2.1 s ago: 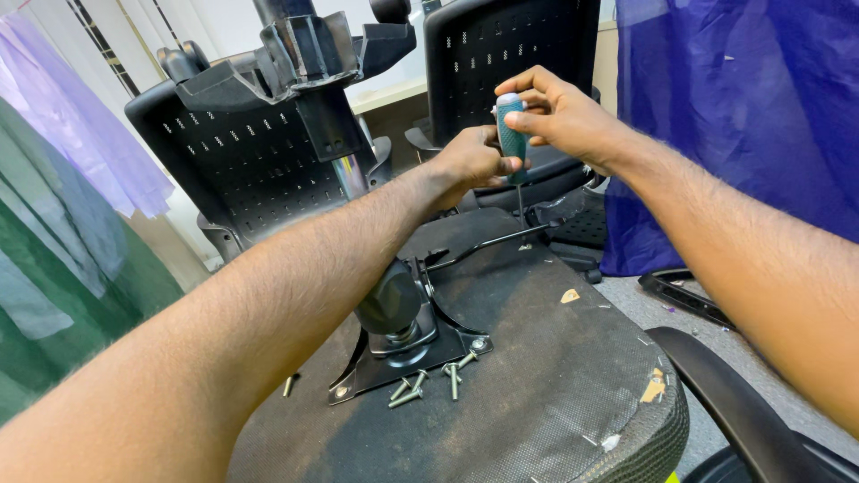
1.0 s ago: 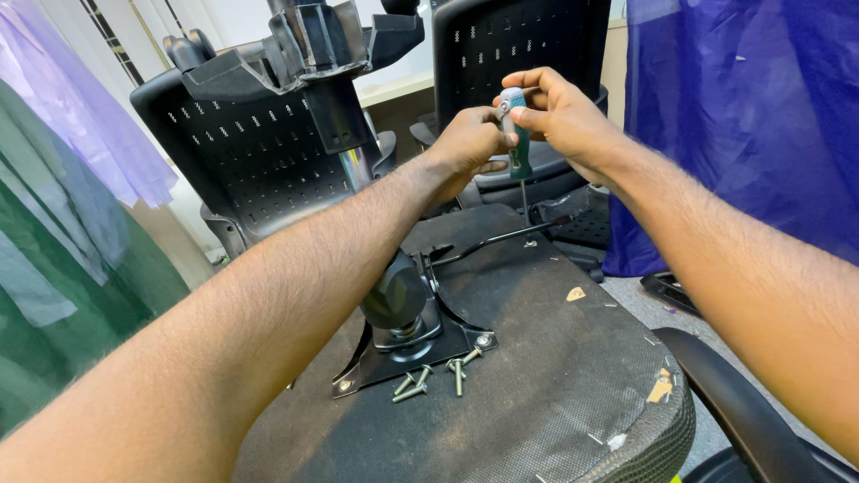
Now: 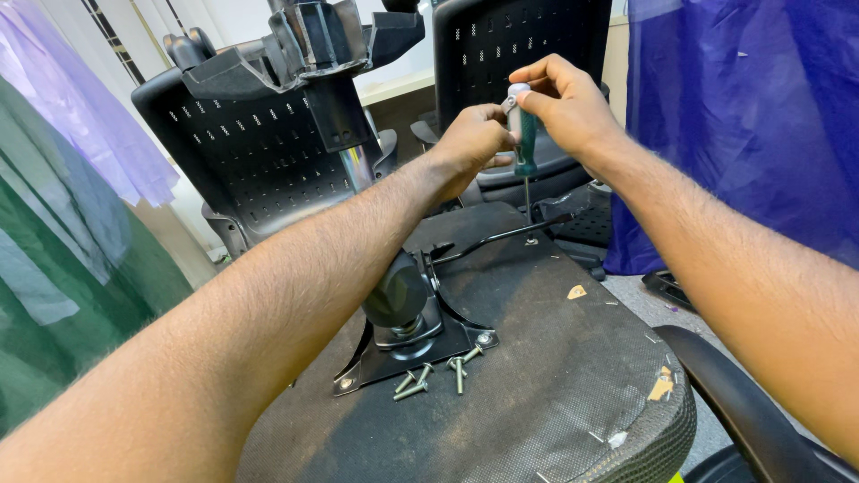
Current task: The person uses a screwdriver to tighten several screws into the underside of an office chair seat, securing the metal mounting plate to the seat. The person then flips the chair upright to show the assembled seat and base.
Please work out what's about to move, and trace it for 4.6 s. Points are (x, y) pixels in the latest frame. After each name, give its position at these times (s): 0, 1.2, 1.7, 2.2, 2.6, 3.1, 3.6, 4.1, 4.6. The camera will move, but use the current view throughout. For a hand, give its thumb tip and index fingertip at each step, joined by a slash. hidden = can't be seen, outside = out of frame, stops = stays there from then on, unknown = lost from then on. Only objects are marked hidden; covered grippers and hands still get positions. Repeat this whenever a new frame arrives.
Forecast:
left hand: (522, 134)/(526, 124) (526, 142)/(513, 137) (530, 141)/(524, 128) (524, 137)/(520, 136) (526, 136)/(527, 128) (527, 138)/(529, 132) (527, 132)/(520, 124) (527, 134)/(521, 128) (526, 134)/(512, 116)
right hand: (517, 94)/(513, 79) (512, 96)/(508, 86) (501, 102)/(510, 81) (511, 104)/(517, 86) (525, 88)/(509, 81) (517, 98)/(500, 75) (512, 93)/(500, 77) (519, 90)/(500, 80) (522, 89)/(505, 76)

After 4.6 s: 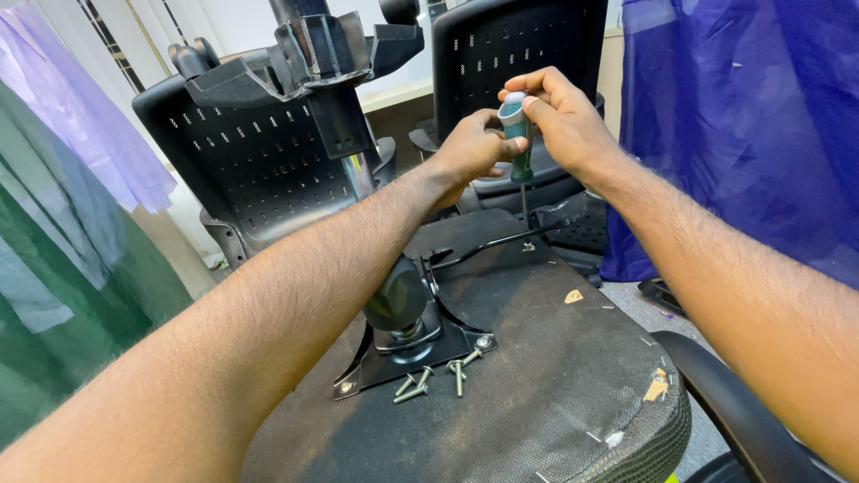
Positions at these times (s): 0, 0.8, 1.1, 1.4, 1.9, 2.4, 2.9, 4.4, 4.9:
left hand: (527, 140)/(513, 123) (534, 152)/(526, 131) (525, 151)/(521, 137) (529, 146)/(532, 136) (532, 145)/(532, 140) (532, 141)/(533, 134) (532, 148)/(535, 140) (534, 140)/(527, 137) (531, 133)/(529, 132)
right hand: (522, 97)/(507, 84) (507, 114)/(508, 101) (519, 99)/(513, 90) (515, 107)/(509, 91) (516, 97)/(505, 88) (513, 99)/(502, 91) (514, 104)/(502, 94) (514, 94)/(505, 84) (515, 96)/(510, 83)

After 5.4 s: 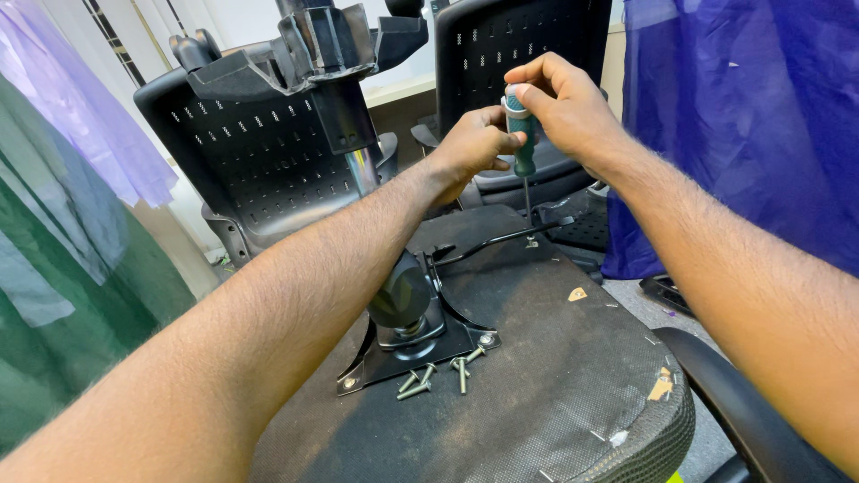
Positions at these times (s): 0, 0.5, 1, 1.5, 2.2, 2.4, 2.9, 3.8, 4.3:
left hand: (530, 134)/(530, 129) (529, 139)/(520, 117) (527, 144)/(523, 129) (528, 138)/(520, 118) (528, 145)/(517, 136) (531, 135)/(530, 120) (525, 142)/(531, 122) (527, 135)/(517, 115) (526, 138)/(515, 115)

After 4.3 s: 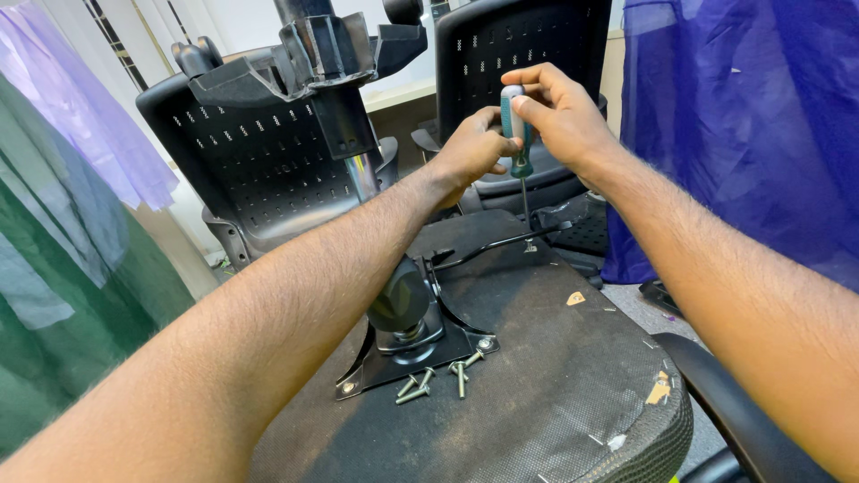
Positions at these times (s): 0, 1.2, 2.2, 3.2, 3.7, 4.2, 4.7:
left hand: (525, 139)/(514, 117) (533, 149)/(512, 125) (531, 150)/(514, 131) (529, 149)/(515, 141) (527, 145)/(509, 132) (530, 144)/(514, 136) (525, 145)/(510, 126)
right hand: (518, 104)/(509, 83) (505, 105)/(514, 86) (500, 116)/(511, 87) (500, 110)/(511, 81) (517, 93)/(513, 73) (508, 93)/(508, 73) (509, 102)/(512, 72)

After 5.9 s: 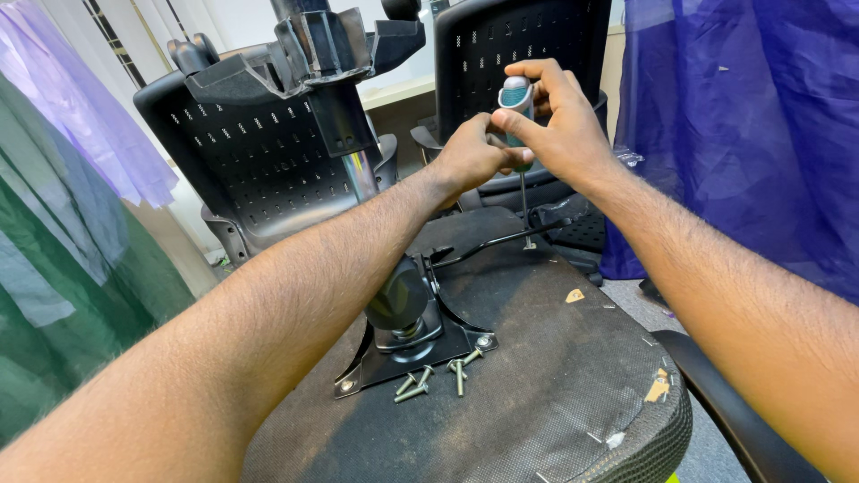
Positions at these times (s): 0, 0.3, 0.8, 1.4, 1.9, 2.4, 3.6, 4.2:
teal and grey screwdriver: (518, 136) (518, 132) (520, 131) (523, 132) (518, 132) (517, 137) (537, 138) (527, 138)
left hand: (525, 151)/(508, 134) (527, 149)/(519, 127) (527, 146)/(527, 134) (531, 153)/(524, 152) (527, 151)/(526, 152) (535, 162)/(527, 160) (527, 238)/(516, 239) (532, 233)/(520, 237)
right hand: (501, 117)/(513, 72) (516, 101)/(513, 63) (515, 100)/(514, 65) (514, 102)/(519, 64) (513, 101)/(516, 56) (503, 112)/(506, 66) (523, 123)/(531, 67) (508, 128)/(514, 73)

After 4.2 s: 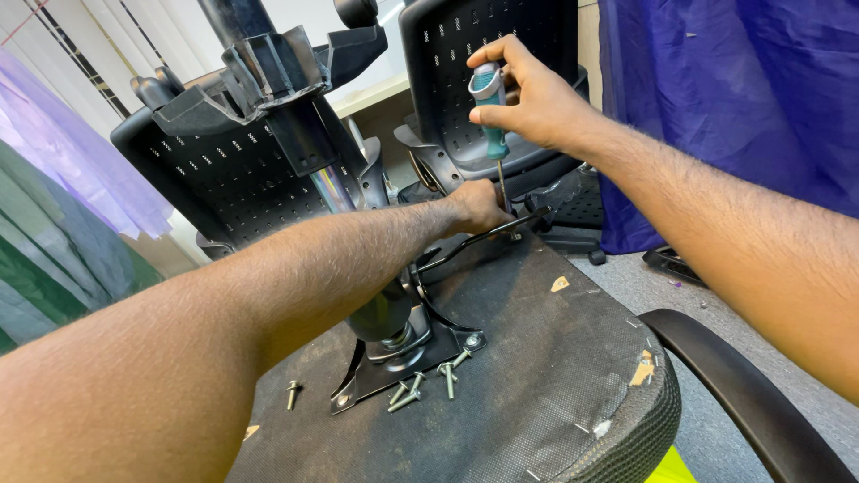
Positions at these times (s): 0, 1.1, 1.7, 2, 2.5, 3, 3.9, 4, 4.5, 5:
teal and grey screwdriver: (494, 127) (477, 137) (497, 80) (552, 29) (518, 143) (520, 188) (474, 164) (465, 172) (498, 212) (501, 221)
black office chair seat with base: (455, 339) (455, 339) (455, 339) (455, 339) (455, 339) (455, 339) (455, 339) (455, 339) (451, 340) (436, 343)
silver screw: (515, 235) (511, 234) (481, 187) (460, 155) (441, 258) (414, 403) stops
left hand: (516, 220)/(506, 226) (513, 221)/(512, 233) (502, 180)/(493, 185) (460, 130)/(466, 123) (442, 344)/(440, 330) (358, 354)/(348, 331) (509, 446)/(471, 363) (506, 481)/(489, 387) outside/(352, 438) (231, 460)/(246, 456)
right hand: (474, 119)/(472, 63) (459, 125)/(466, 88) (493, 28)/(500, 27) outside (547, 90)/(567, 47) (534, 143)/(538, 100) (448, 194)/(457, 179) (449, 201)/(463, 176) (479, 247)/(483, 216) (498, 255)/(505, 228)

